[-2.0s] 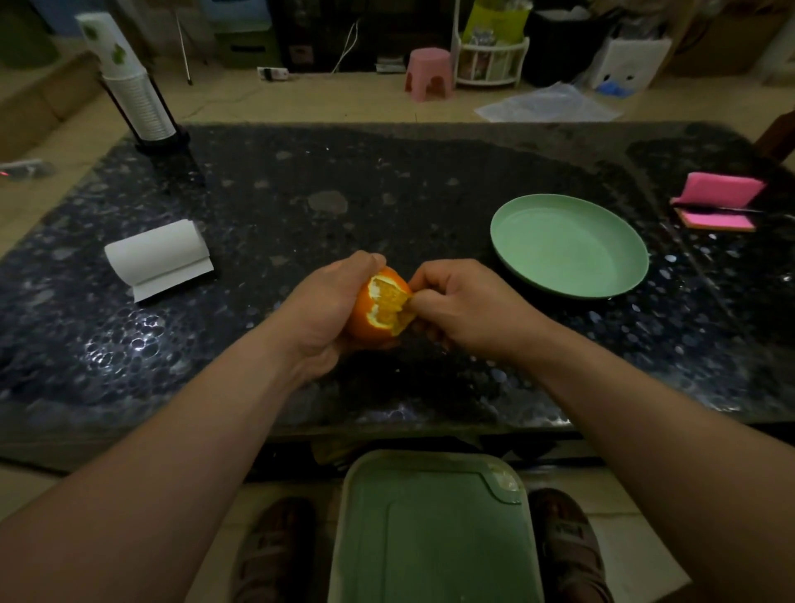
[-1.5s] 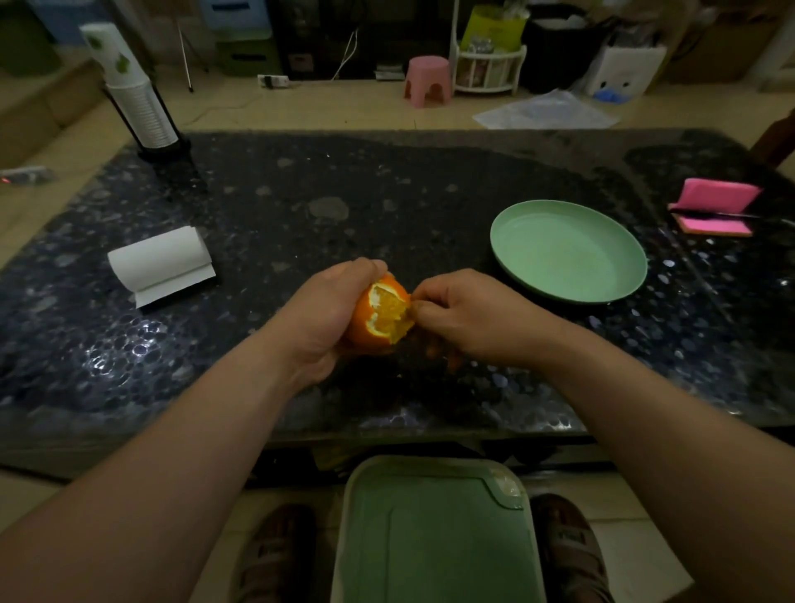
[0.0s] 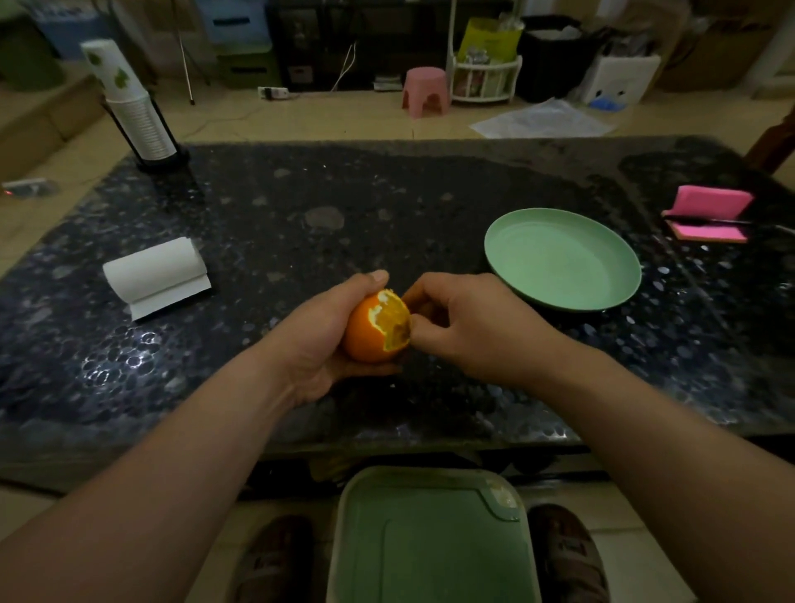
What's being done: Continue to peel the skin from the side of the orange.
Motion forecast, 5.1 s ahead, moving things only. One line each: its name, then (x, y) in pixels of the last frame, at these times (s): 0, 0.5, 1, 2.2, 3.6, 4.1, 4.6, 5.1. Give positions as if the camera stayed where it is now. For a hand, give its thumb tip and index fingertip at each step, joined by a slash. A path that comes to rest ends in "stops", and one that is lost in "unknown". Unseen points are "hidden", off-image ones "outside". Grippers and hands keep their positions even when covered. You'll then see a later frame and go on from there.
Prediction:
partly peeled orange: (378, 326) (375, 323) (375, 325) (354, 317) (370, 308) (374, 321) (376, 318) (373, 314)
left hand: (391, 276)/(398, 298) (387, 272)/(395, 295) (383, 274)/(393, 295) (352, 270)/(384, 299) (363, 247)/(384, 276) (374, 263)/(390, 288) stops
right hand: (406, 324)/(403, 313) (403, 314)/(400, 308) (404, 316)/(396, 308) (409, 289)/(404, 304) (409, 304)/(394, 297) (397, 324)/(393, 313) (404, 315)/(391, 307) (408, 310)/(398, 307)

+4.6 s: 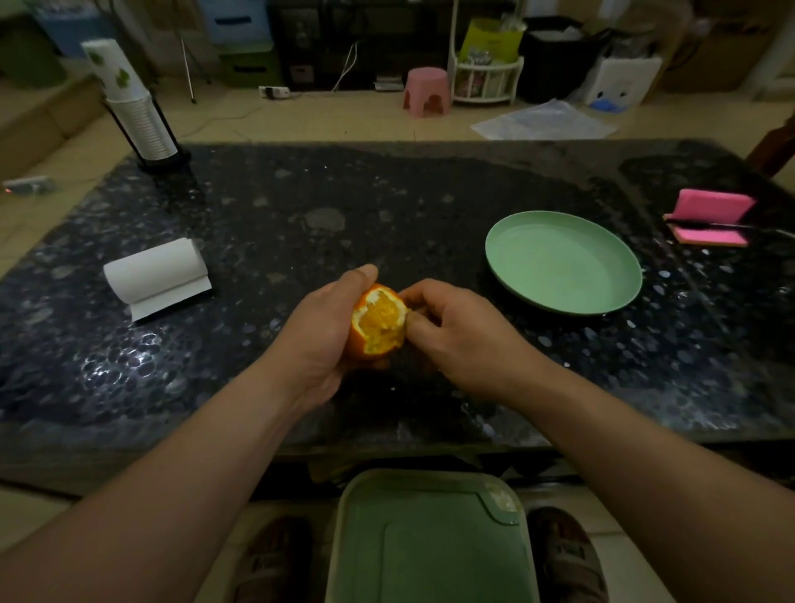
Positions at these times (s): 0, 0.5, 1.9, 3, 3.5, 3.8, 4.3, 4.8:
partly peeled orange: (376, 321) (374, 317) (343, 307) (374, 293) (367, 290) (379, 299) (376, 295) (358, 283)
left hand: (375, 266)/(389, 292) (371, 262)/(392, 291) (329, 261)/(376, 291) (369, 242)/(388, 278) (360, 236)/(391, 285) (378, 245)/(393, 287) (373, 242)/(391, 284) (340, 226)/(391, 277)
right hand: (405, 318)/(392, 310) (409, 313)/(399, 310) (391, 292)/(385, 280) (396, 294)/(398, 293) (396, 280)/(384, 286) (396, 298)/(394, 295) (397, 292)/(391, 290) (414, 303)/(391, 288)

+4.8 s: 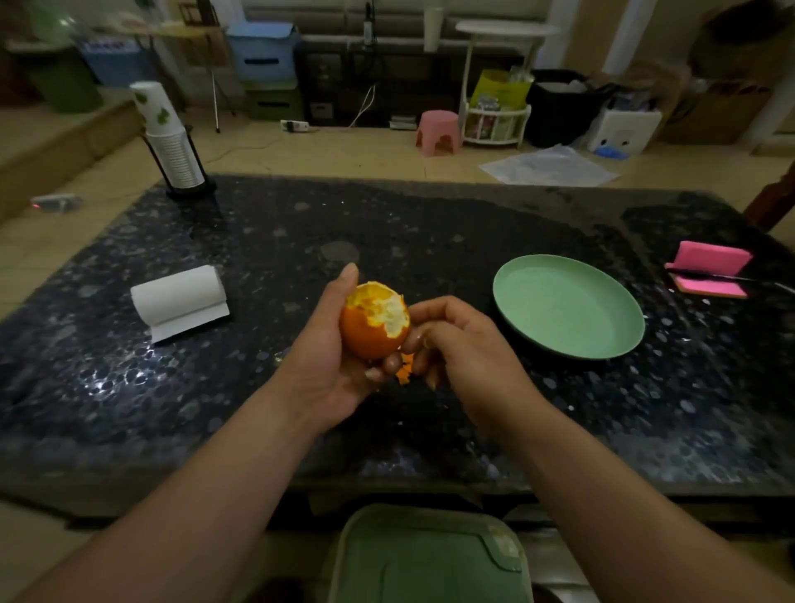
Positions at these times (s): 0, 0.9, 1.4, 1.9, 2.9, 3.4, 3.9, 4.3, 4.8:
partly peeled orange: (374, 321) (372, 338) (375, 332) (381, 332) (382, 329) (361, 322) (368, 315) (380, 330) (388, 351)
left hand: (361, 269)/(405, 317) (363, 293)/(396, 329) (363, 287)/(397, 319) (364, 284)/(392, 310) (362, 284)/(398, 314) (336, 278)/(398, 311) (348, 293)/(390, 305) (357, 291)/(392, 313) (383, 303)/(406, 326)
right hand: (425, 342)/(404, 326) (400, 342)/(401, 337) (407, 332)/(404, 332) (407, 334)/(407, 334) (417, 339)/(410, 341) (425, 334)/(409, 336) (396, 330)/(372, 367) (417, 325)/(404, 335) (420, 348)/(407, 345)

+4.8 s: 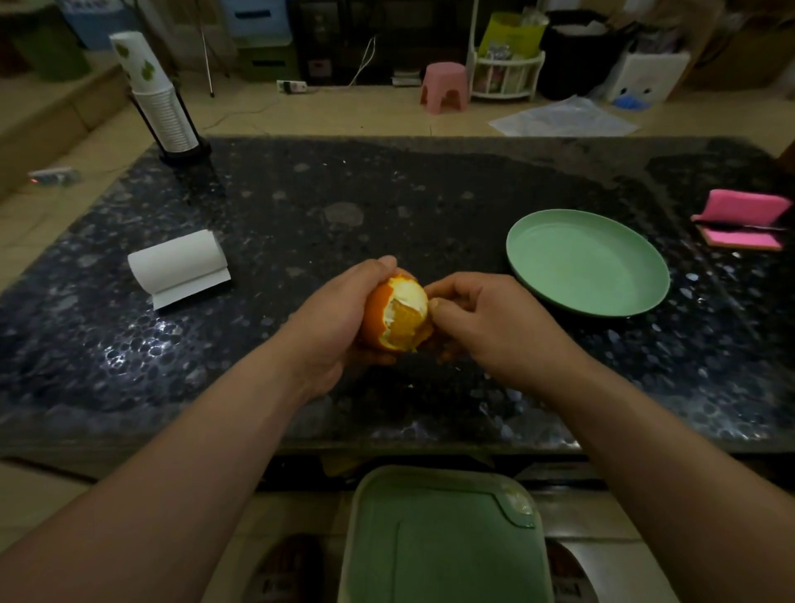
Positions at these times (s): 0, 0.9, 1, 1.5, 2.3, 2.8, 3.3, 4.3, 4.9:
partly peeled orange: (396, 311) (404, 311) (406, 313) (408, 316) (379, 297) (391, 293) (391, 294) (396, 291) (402, 293)
left hand: (390, 259)/(415, 284) (392, 258)/(423, 284) (394, 260)/(425, 287) (397, 265)/(424, 287) (362, 254)/(388, 270) (368, 246)/(403, 262) (367, 245)/(405, 265) (370, 242)/(405, 264) (374, 242)/(406, 259)
right hand: (431, 307)/(416, 305) (438, 312)/(426, 307) (438, 319)/(429, 308) (441, 327)/(428, 312) (424, 278)/(414, 303) (423, 315)/(416, 313) (430, 315)/(414, 314) (430, 312)/(420, 311) (430, 312)/(414, 323)

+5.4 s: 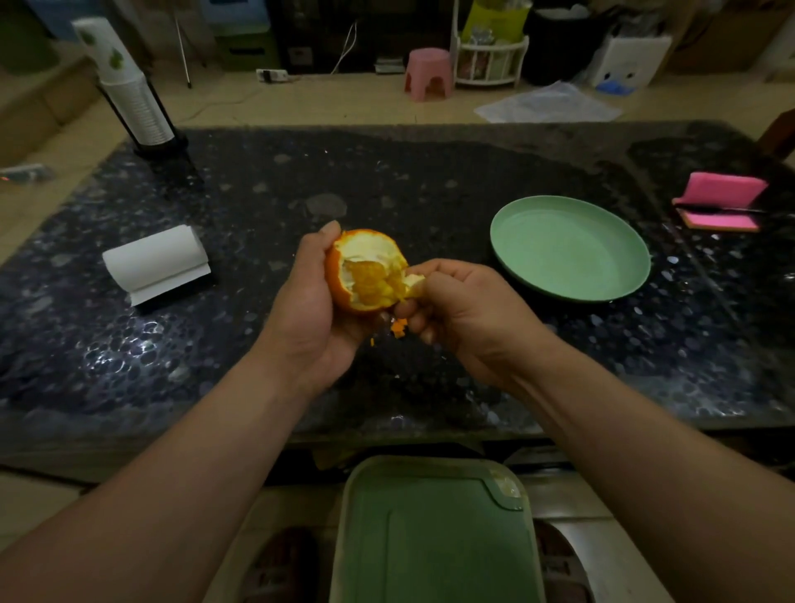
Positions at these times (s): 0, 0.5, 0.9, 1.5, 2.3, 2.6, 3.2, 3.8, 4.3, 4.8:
partly peeled orange: (366, 271) (384, 294) (371, 284) (349, 285) (373, 286) (359, 277) (375, 285) (371, 286) (367, 285) (378, 292)
left hand: (334, 226)/(387, 248) (383, 243)/(390, 262) (361, 238)/(385, 259) (336, 243)/(374, 265) (360, 243)/(384, 261) (335, 235)/(370, 254) (364, 245)/(386, 261) (359, 239)/(380, 264) (359, 237)/(377, 256) (366, 244)/(386, 261)
right hand: (412, 295)/(397, 292) (420, 304)/(415, 312) (420, 299)/(411, 299) (422, 289)/(407, 284) (410, 299)/(408, 297) (404, 288)/(395, 281) (406, 301)/(406, 296) (408, 292)/(404, 289) (408, 283)/(401, 287) (409, 304)/(407, 299)

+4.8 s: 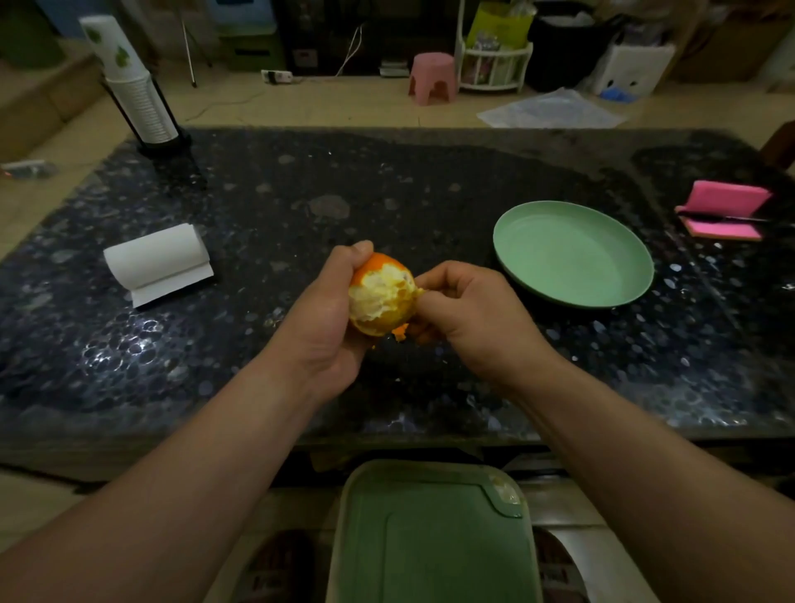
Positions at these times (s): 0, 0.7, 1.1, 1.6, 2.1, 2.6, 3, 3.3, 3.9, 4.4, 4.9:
partly peeled orange: (381, 295) (378, 291) (385, 310) (385, 309) (383, 307) (365, 304) (373, 298) (385, 300) (382, 296) (380, 296) (388, 309)
left hand: (370, 246)/(389, 264) (365, 243)/(391, 266) (389, 256)/(396, 273) (389, 261)/(398, 269) (387, 258)/(407, 276) (365, 255)/(386, 282) (373, 249)/(386, 269) (384, 251)/(387, 268) (376, 246)/(388, 262) (371, 245)/(395, 266) (396, 260)/(405, 275)
right hand: (412, 307)/(410, 302) (414, 302)/(409, 304) (424, 309)/(414, 300) (424, 307)/(414, 299) (429, 303)/(423, 302) (427, 293)/(417, 290) (409, 299)/(408, 299) (415, 314)/(410, 311) (415, 304)/(412, 306) (424, 298)/(415, 303) (423, 303)/(422, 300)

